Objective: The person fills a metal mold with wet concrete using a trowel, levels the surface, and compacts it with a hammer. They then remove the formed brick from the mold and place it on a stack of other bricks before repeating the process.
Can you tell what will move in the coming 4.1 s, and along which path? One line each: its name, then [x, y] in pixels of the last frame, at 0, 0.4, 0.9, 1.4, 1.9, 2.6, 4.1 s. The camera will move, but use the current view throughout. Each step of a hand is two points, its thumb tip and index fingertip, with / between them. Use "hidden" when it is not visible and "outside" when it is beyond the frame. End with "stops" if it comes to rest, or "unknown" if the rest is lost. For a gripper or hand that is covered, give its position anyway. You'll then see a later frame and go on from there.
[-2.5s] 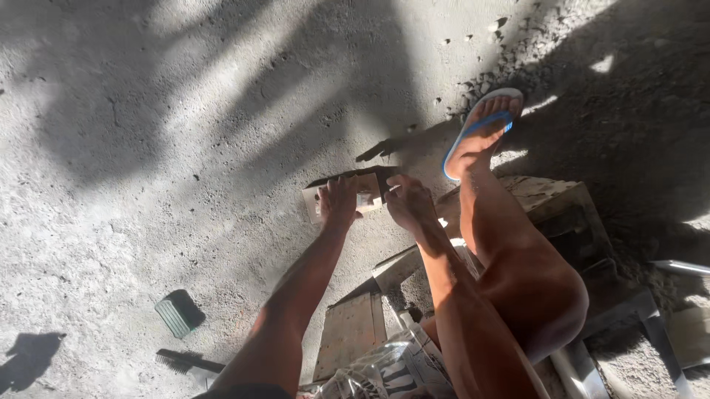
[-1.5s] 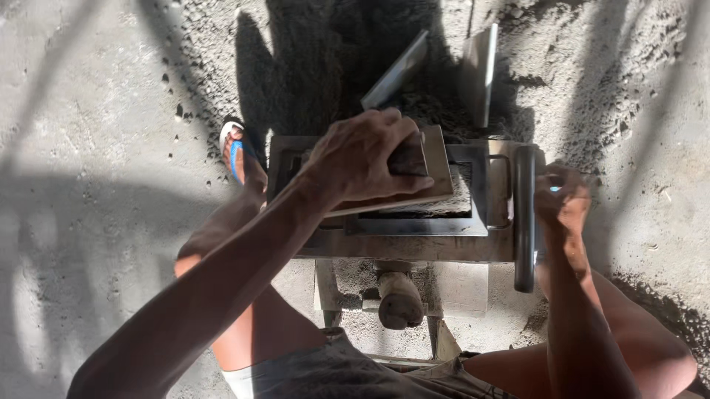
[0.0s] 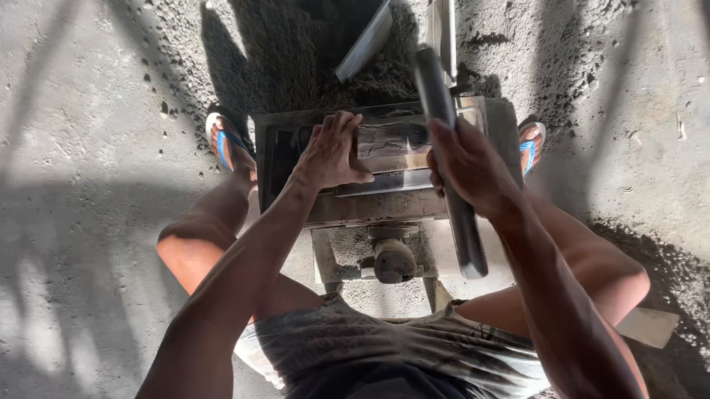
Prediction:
wooden press block with handle: [383, 147] [387, 143] [385, 149] [390, 141] [390, 148] [396, 143] [174, 275]
metal pipe hammer: [450, 162] [436, 179] [456, 133] [436, 159] [432, 166] [459, 186] [468, 152]
left hand: [376, 180]/[363, 119] [374, 181]/[364, 124] [373, 183]/[363, 127] [377, 178]/[364, 124] [373, 180]/[366, 127] [396, 172]/[379, 119] [207, 268]/[185, 255]
right hand: [438, 128]/[435, 150] [417, 139]/[413, 166] [448, 121]/[434, 150] [419, 150]/[415, 182] [428, 143]/[424, 176] [459, 146]/[446, 179] [197, 265]/[181, 253]

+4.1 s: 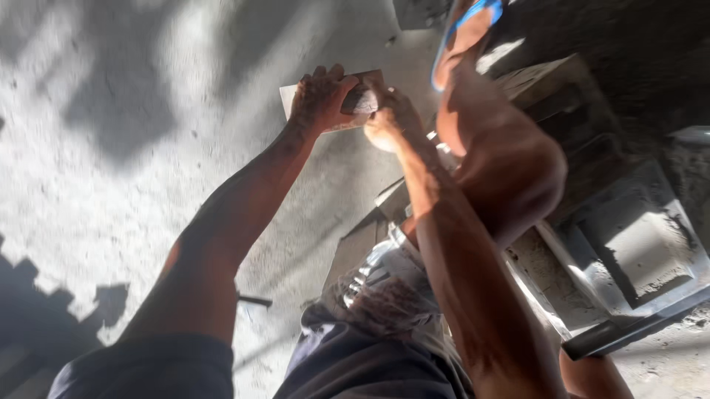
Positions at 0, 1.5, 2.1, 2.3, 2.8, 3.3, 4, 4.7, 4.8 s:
wooden press block with handle: [333, 102] hidden hidden hidden hidden hidden [447, 168] stops
rectangular metal trowel: outside outside outside [453, 364] outside outside outside [677, 290] [685, 304]
left hand: [358, 128]/[355, 92] outside outside outside outside outside [693, 250]/outside [702, 231]/outside [690, 245]/outside
right hand: [367, 124]/[368, 97] outside outside [465, 376]/[459, 368] outside/[469, 398] outside [677, 378]/[693, 389] [661, 296]/[683, 291] [675, 308]/[705, 309]

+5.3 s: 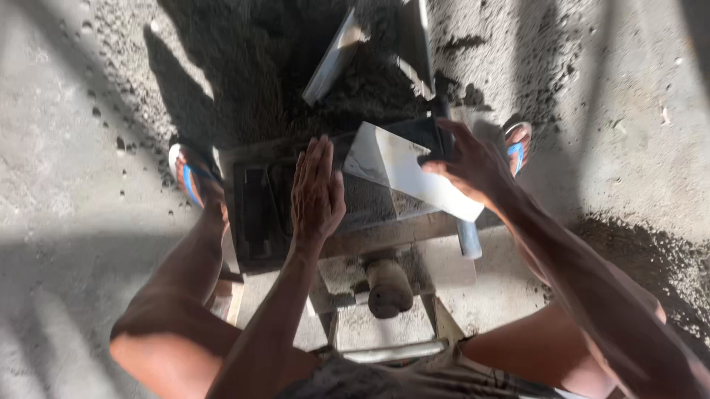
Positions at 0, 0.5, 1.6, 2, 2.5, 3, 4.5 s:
rectangular metal trowel: [416, 172] [449, 126] [361, 181] [321, 215] [443, 153] [467, 151] [358, 190]
left hand: [338, 175]/[333, 148] [335, 181]/[323, 151] [264, 195]/[254, 159] [249, 194]/[244, 160] [335, 179]/[327, 148] [336, 171]/[338, 134] [313, 188]/[304, 155]
right hand: [438, 171]/[444, 135] [456, 142]/[448, 138] [376, 189]/[391, 184] [338, 219]/[354, 192] [455, 167]/[480, 150] [462, 167]/[470, 150] [381, 203]/[410, 174]

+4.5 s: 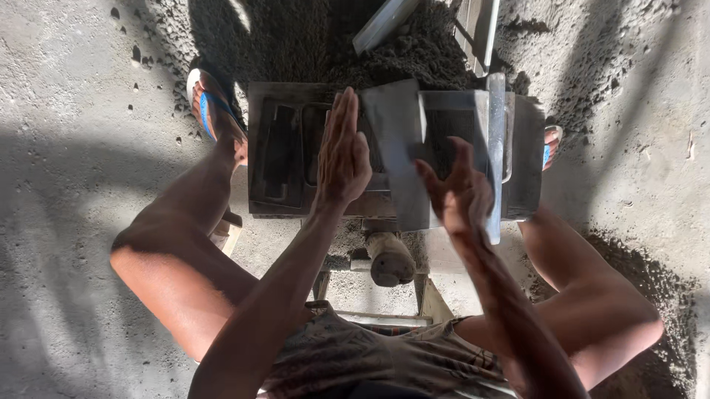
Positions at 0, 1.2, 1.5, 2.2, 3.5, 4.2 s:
metal pipe hammer: [495, 158] [495, 158] [495, 158] [495, 158] [501, 168] [494, 175]
rectangular metal trowel: [399, 155] [630, 357] stops
dark metal lid plate: [280, 150] [280, 150] [280, 150] [280, 150] [435, 147] [427, 147]
left hand: [357, 142]/[355, 106] [637, 210]/[648, 204] [581, 94]/[595, 91] [414, 78]/[422, 68] [445, 178]/[441, 136] [445, 176]/[441, 135]
right hand: [419, 173]/[452, 152] [652, 287]/[674, 261] [528, 204]/[534, 178] [460, 123]/[459, 113] [522, 181]/[510, 186] [522, 183]/[515, 180]

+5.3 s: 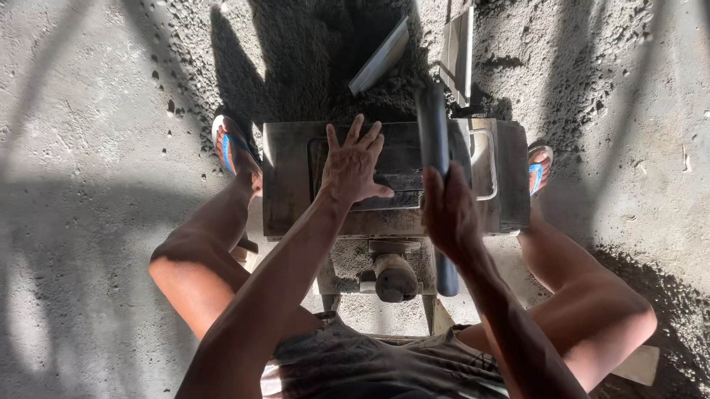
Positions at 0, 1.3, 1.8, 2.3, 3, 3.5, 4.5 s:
metal pipe hammer: [438, 188] [471, 126] [427, 198] [422, 195] [427, 203] [524, 183] [512, 169]
metal brick mold with handles: [399, 164] [399, 164] [399, 164] [399, 164] [399, 164] [401, 165] [401, 181]
left hand: [394, 196]/[383, 140] [392, 198]/[376, 143] [392, 195]/[377, 143] [394, 194]/[380, 143] [393, 194]/[380, 143] [319, 135]/[318, 149] [311, 154]/[317, 171]
right hand: [427, 168]/[421, 193] [442, 146]/[438, 161] [421, 180]/[419, 202] [413, 180]/[415, 206] [421, 187]/[420, 208] [521, 164]/[521, 183] [475, 137]/[471, 137]

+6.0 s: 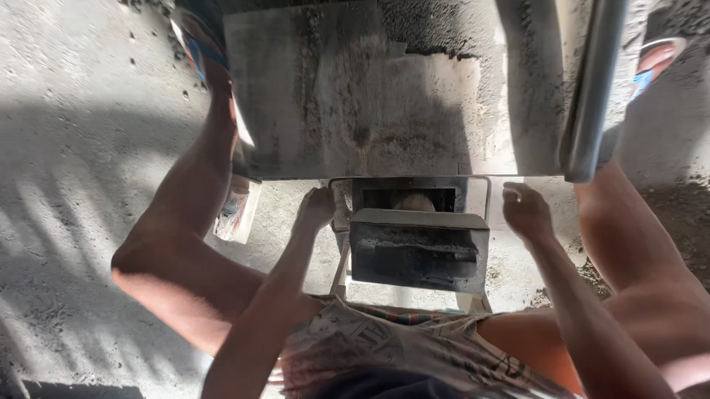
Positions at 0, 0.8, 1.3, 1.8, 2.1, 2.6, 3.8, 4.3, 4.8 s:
dark metal lid plate: [415, 253] [420, 251] [247, 97] [270, 100] [270, 100] [270, 100] hidden hidden hidden
fresh concrete brick on base plate: [417, 227] [417, 227] [417, 227] [417, 227] [417, 227] [426, 240] hidden hidden outside
left hand: [332, 190]/[334, 200] [446, 296]/[441, 248] [290, 114]/[254, 100] [326, 130]/[332, 148] [324, 194]/[355, 201] [338, 185]/[378, 201] unknown
right hand: [509, 197]/[503, 191] [506, 314]/[516, 276] [268, 84]/[230, 27] [450, 118]/[448, 77] [550, 215]/[529, 205] [503, 209]/[485, 205] unknown

